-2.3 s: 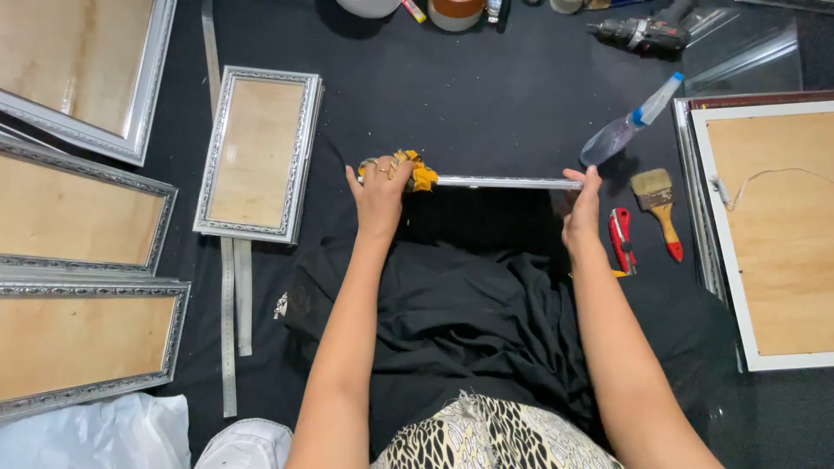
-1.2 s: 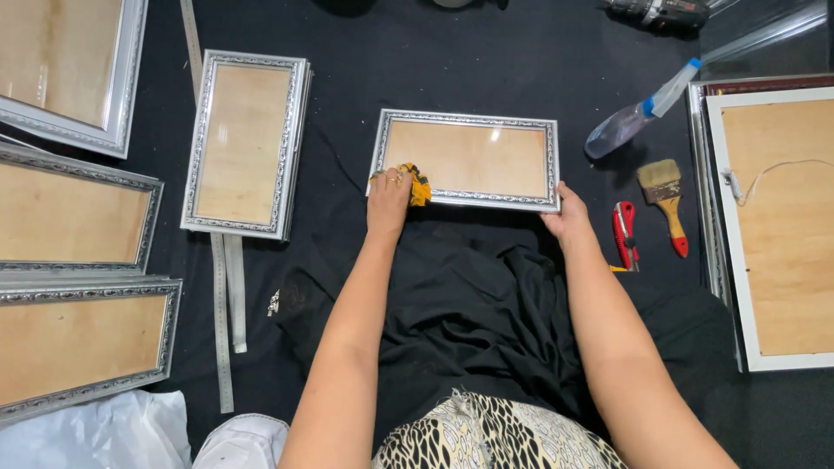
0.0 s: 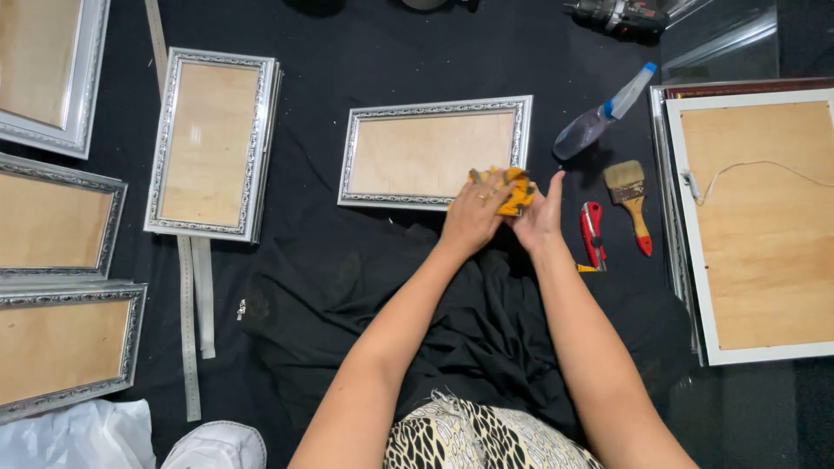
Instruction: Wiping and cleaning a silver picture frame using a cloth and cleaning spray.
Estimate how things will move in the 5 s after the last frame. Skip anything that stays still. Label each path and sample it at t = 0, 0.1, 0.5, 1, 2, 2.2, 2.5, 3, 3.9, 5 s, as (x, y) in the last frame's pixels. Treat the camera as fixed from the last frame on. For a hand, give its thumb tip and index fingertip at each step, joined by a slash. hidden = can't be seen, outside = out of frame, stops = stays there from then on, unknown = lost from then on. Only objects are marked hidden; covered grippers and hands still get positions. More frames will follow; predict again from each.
yellow patterned cloth: (504, 190) (464, 184) (498, 185) (352, 180) (439, 157) (361, 163) (362, 166) (491, 146) (392, 154) (361, 144)
left hand: (505, 205)/(515, 180) (468, 200)/(471, 173) (519, 208)/(519, 176) (365, 181)/(349, 167) (442, 179)/(444, 148) (371, 169)/(360, 145) (382, 164)/(368, 148) (522, 155)/(522, 128) (418, 147)/(404, 129) (387, 133)/(376, 115)
right hand: (566, 170)/(512, 168) (562, 167)/(510, 170) (564, 158)/(514, 159) (560, 157)/(507, 162) (554, 158)/(512, 171) (556, 156)/(513, 172) (536, 146)/(505, 163) (539, 152)/(512, 164) (531, 149)/(514, 146) (527, 147)/(507, 145)

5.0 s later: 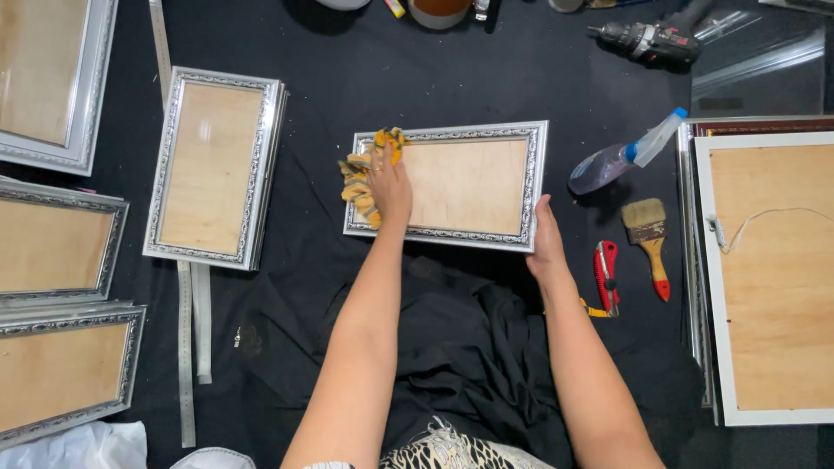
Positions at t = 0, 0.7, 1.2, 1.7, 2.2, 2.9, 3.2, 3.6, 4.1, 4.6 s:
yellow patterned cloth: (371, 171) (466, 149) (361, 176) (503, 181) (411, 165) (467, 212) (499, 221) (358, 206) (444, 219) (430, 204)
left hand: (399, 161)/(388, 141) (485, 161)/(495, 130) (378, 182)/(367, 160) (537, 201)/(535, 167) (427, 183)/(427, 154) (498, 227)/(488, 199) (518, 247)/(522, 217) (383, 208)/(361, 193) (476, 234)/(464, 206) (453, 221)/(444, 191)

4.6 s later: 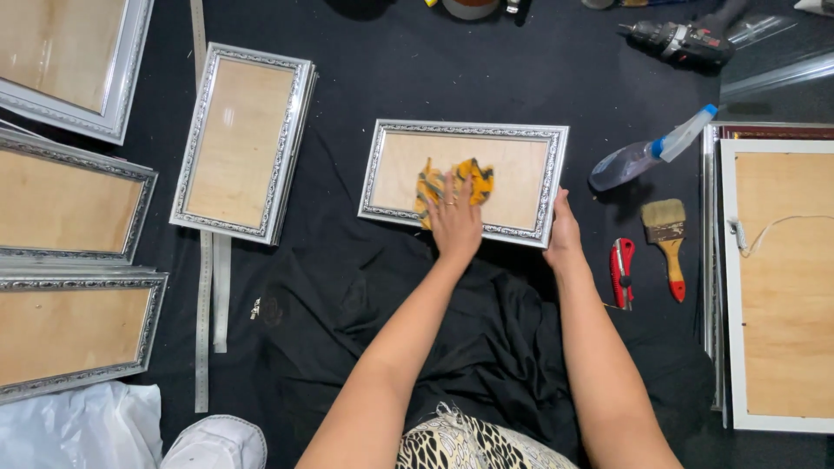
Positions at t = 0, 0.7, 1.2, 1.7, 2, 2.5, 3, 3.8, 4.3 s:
yellow patterned cloth: (453, 188) (440, 182) (479, 149) (389, 142) (520, 140) (454, 129) (386, 120) (554, 132) (536, 207)
left hand: (475, 207)/(469, 175) (472, 186)/(458, 163) (494, 174)/(497, 149) (411, 153)/(396, 135) (538, 156)/(539, 130) (458, 150)/(463, 125) (400, 127)/(390, 114) (569, 152)/(571, 130) (553, 236)/(556, 215)
right hand: (565, 188)/(551, 178) (564, 186)/(551, 173) (568, 187)/(552, 180) (565, 182)/(550, 175) (565, 185)/(551, 177) (570, 184)/(550, 178) (568, 179)/(550, 175) (592, 179)/(553, 167) (598, 183)/(551, 171)

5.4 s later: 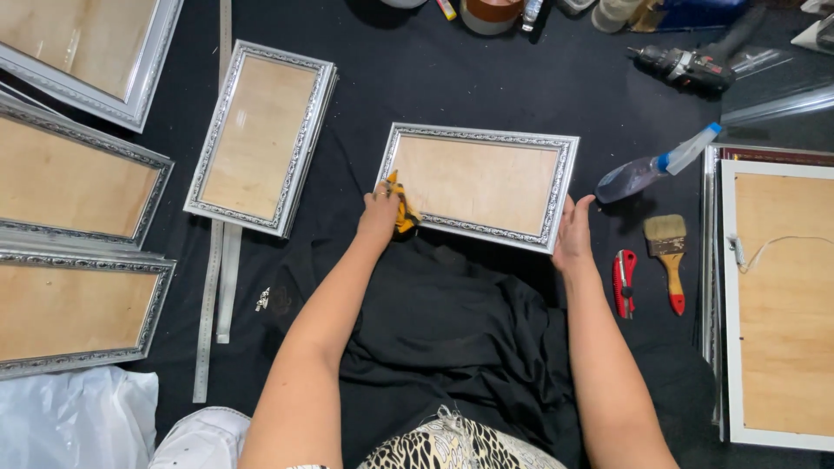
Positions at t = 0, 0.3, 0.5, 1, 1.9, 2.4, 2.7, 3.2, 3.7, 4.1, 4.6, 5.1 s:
yellow patterned cloth: (399, 206) (378, 197) (379, 187) (394, 127) (523, 131) (545, 148) (536, 195) (515, 219) (437, 205) (390, 194) (404, 206) (529, 226)
left hand: (388, 213)/(391, 202) (377, 215)/(373, 197) (377, 201)/(372, 185) (390, 141)/(393, 126) (538, 138)/(548, 126) (551, 166)/(571, 159) (543, 217)/(561, 208) (522, 240)/(523, 240) (441, 218)/(444, 216) (387, 205)/(390, 197) (415, 216)/(418, 204) (547, 254)/(552, 233)
right hand: (596, 192)/(554, 179) (596, 191)/(560, 177) (587, 190)/(562, 176) (574, 179)/(563, 175) (575, 183)/(559, 178) (578, 179)/(559, 176) (593, 182)/(560, 178) (599, 191)/(555, 173) (594, 191)/(553, 178) (592, 187)/(553, 176) stops

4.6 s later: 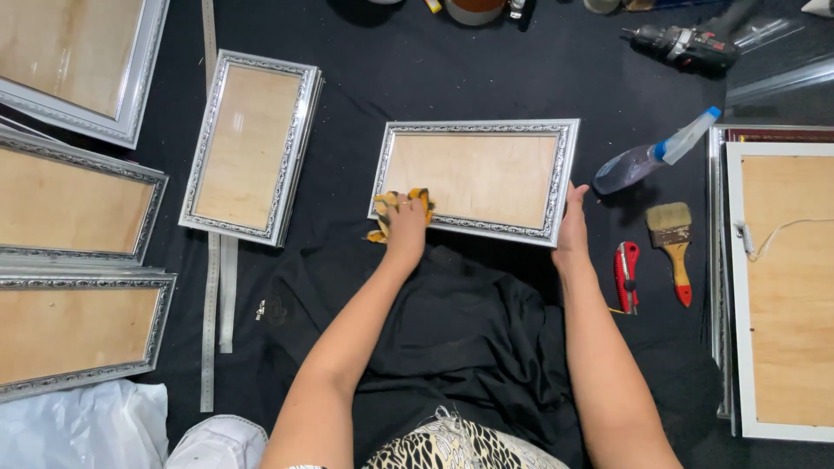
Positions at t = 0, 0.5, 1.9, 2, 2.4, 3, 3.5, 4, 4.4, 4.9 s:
yellow patterned cloth: (400, 210) (526, 226) (416, 211) (442, 217) (530, 220) (444, 216) (369, 209) (421, 215) (526, 228) (472, 226)
left hand: (412, 219)/(414, 207) (546, 254)/(549, 232) (425, 230)/(425, 207) (455, 235)/(455, 216) (546, 252)/(552, 232) (446, 222)/(444, 222) (361, 210)/(363, 200) (426, 239)/(428, 213) (536, 250)/(545, 229) (473, 236)/(477, 224)
right hand: (587, 180)/(559, 167) (586, 181)/(559, 166) (583, 181)/(558, 170) (581, 182)/(557, 171) (585, 182)/(556, 167) (578, 187)/(547, 177) (561, 187)/(554, 182) (569, 188)/(566, 181) (566, 181)/(568, 177) (572, 191)/(565, 186)

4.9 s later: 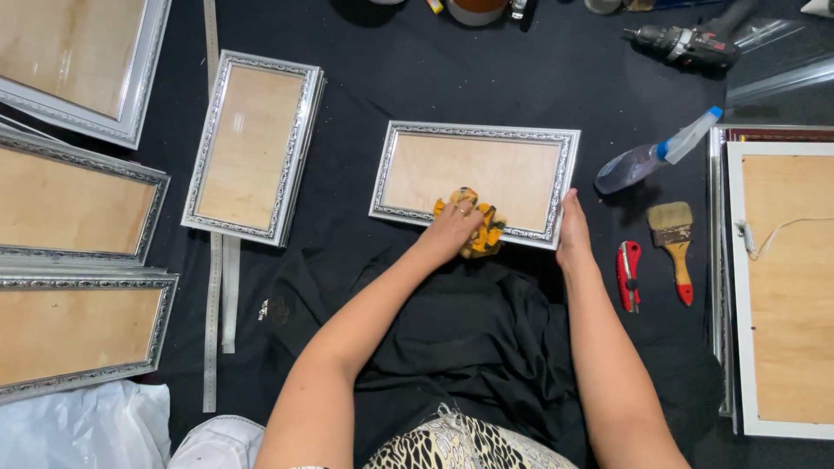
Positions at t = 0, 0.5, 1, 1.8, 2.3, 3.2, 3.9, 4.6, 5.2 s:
yellow patterned cloth: (473, 224) (388, 210) (386, 177) (379, 168) (380, 177) (375, 202) (385, 140) (379, 176) (416, 134)
left hand: (474, 235)/(477, 222) (384, 219)/(383, 206) (394, 183)/(392, 163) (387, 184)/(390, 161) (387, 183)/(387, 166) (383, 215)/(384, 197) (390, 154)/(393, 130) (387, 181)/(383, 170) (429, 138)/(441, 121)
right hand: (573, 189)/(566, 184) (584, 180)/(577, 174) (586, 178)/(582, 177) (582, 181)/(580, 181) (580, 179)/(582, 180) (577, 180)/(578, 181) (577, 181)/(579, 185) (575, 181)/(577, 183) (573, 178)/(573, 181)

